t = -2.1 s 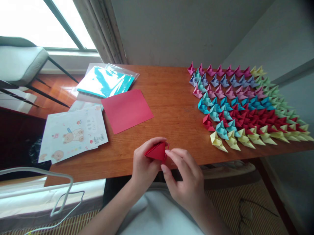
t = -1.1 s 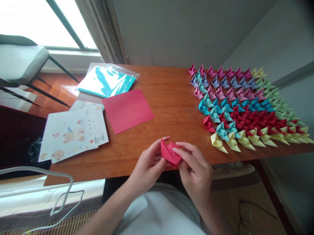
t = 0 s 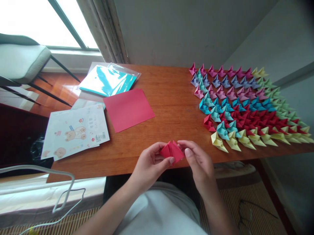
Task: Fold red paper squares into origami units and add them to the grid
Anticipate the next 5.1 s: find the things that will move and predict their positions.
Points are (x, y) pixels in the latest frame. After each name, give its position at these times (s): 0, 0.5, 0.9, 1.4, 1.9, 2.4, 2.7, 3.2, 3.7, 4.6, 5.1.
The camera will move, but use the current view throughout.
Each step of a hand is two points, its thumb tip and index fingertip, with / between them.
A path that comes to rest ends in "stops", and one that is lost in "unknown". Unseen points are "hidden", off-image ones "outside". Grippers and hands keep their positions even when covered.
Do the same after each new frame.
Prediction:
folded red origami paper: (172, 152) (173, 154) (179, 158) (181, 160) (180, 157) (179, 157) (174, 147) (174, 147) (177, 152) (176, 160) (170, 155)
left hand: (179, 160)/(174, 152) (176, 157)/(174, 154) (179, 166)/(178, 166) (180, 166)/(178, 169) (181, 164)/(179, 163) (181, 164)/(180, 161) (175, 152)/(173, 153) (177, 154)/(175, 157) (180, 158)/(179, 163) (177, 157)/(178, 161) (168, 150)/(170, 152)
right hand: (184, 150)/(178, 143) (183, 152)/(178, 150) (176, 157)/(175, 157) (178, 152)/(178, 156) (179, 149)/(177, 149) (181, 148)/(183, 155) (200, 138)/(190, 136) (181, 147)/(179, 151) (183, 144)/(179, 149) (172, 149)/(174, 157) (173, 146)/(172, 151)

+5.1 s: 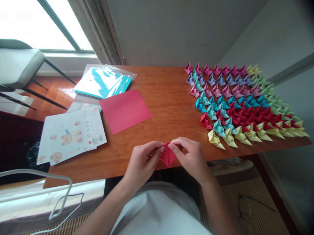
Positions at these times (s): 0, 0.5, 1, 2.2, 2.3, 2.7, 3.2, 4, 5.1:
folded red origami paper: (167, 155) (166, 144) (167, 142) (167, 143) (167, 143) (167, 144) (166, 143) (166, 144) (164, 142)
left hand: (165, 150)/(167, 152) (161, 144)/(164, 139) (168, 149)/(171, 145) (165, 152)/(167, 149) (164, 151)/(167, 148) (163, 150)/(167, 146) (162, 148)/(166, 147) (162, 141)/(161, 142) (157, 147)/(157, 146)
right hand: (170, 145)/(170, 151) (170, 141)/(168, 140) (172, 148)/(166, 140) (171, 150)/(170, 144) (170, 153)/(170, 145) (168, 155)/(168, 145) (168, 151)/(167, 146) (169, 139)/(168, 140) (169, 147)/(163, 146)

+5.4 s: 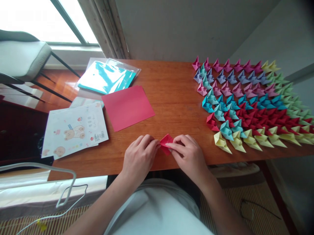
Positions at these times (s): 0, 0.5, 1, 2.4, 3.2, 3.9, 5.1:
left hand: (159, 145)/(158, 145) (165, 144)/(166, 143) (164, 142)/(164, 144) (164, 138)/(164, 140) (164, 139)/(164, 139) (164, 139)/(163, 140) (162, 157)/(169, 143)
right hand: (171, 147)/(165, 146) (170, 143)/(167, 144) (176, 144)/(174, 145) (172, 138)/(172, 139) (172, 141)/(167, 137) (177, 144)/(169, 138) (176, 146)/(168, 140)

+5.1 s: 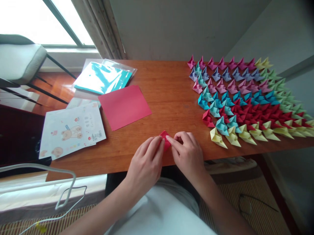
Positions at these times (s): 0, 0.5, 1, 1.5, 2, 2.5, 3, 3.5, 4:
folded red origami paper: (165, 140) (166, 138) (167, 138) (166, 138) (168, 147) (166, 145) (166, 143) (166, 142) (166, 139)
left hand: (160, 154)/(166, 140) (178, 168)/(169, 141) (175, 164)/(168, 141) (174, 166)/(169, 142) (163, 159)/(163, 140) (165, 148)/(161, 144) (157, 144)/(164, 144) (161, 148)/(165, 145) (163, 141)/(164, 140)
right hand: (174, 143)/(166, 138) (177, 148)/(169, 140) (179, 146)/(173, 139) (175, 142)/(173, 140) (180, 145)/(176, 144) (170, 150)/(168, 146) (174, 145)/(168, 143) (174, 148)/(168, 144) (174, 141)/(171, 143)

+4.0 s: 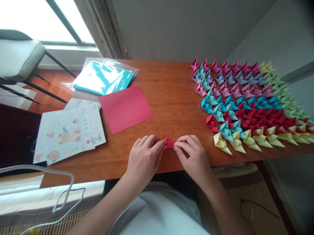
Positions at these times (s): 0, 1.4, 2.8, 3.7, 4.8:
left hand: (165, 146)/(165, 145) (161, 146)/(161, 148) (162, 142)/(161, 141) (163, 149)/(168, 143) (171, 142)/(171, 145)
right hand: (176, 146)/(173, 148) (175, 144)/(174, 147) (171, 141)/(175, 144) (173, 145)/(172, 148) (173, 148)/(171, 145)

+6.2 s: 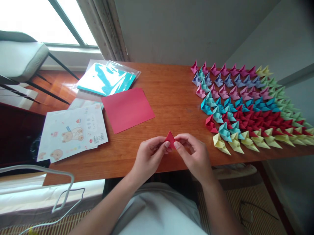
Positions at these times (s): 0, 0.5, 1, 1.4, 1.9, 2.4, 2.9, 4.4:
folded red origami paper: (170, 140) (174, 145) (175, 147) (176, 148) (173, 143) (168, 139) (170, 141) (176, 143)
left hand: (172, 144)/(173, 146) (172, 148)/(175, 151) (173, 149)/(174, 155) (174, 149)/(175, 155) (174, 147)/(174, 150) (171, 142)/(170, 143) (168, 139)/(170, 144) (169, 145)/(171, 135)
right hand: (175, 143)/(173, 142) (176, 141)/(172, 141) (177, 139)/(174, 142) (177, 139)/(176, 143) (175, 138)/(173, 142) (173, 143)/(172, 145) (176, 145)/(172, 151) (178, 146)/(175, 146)

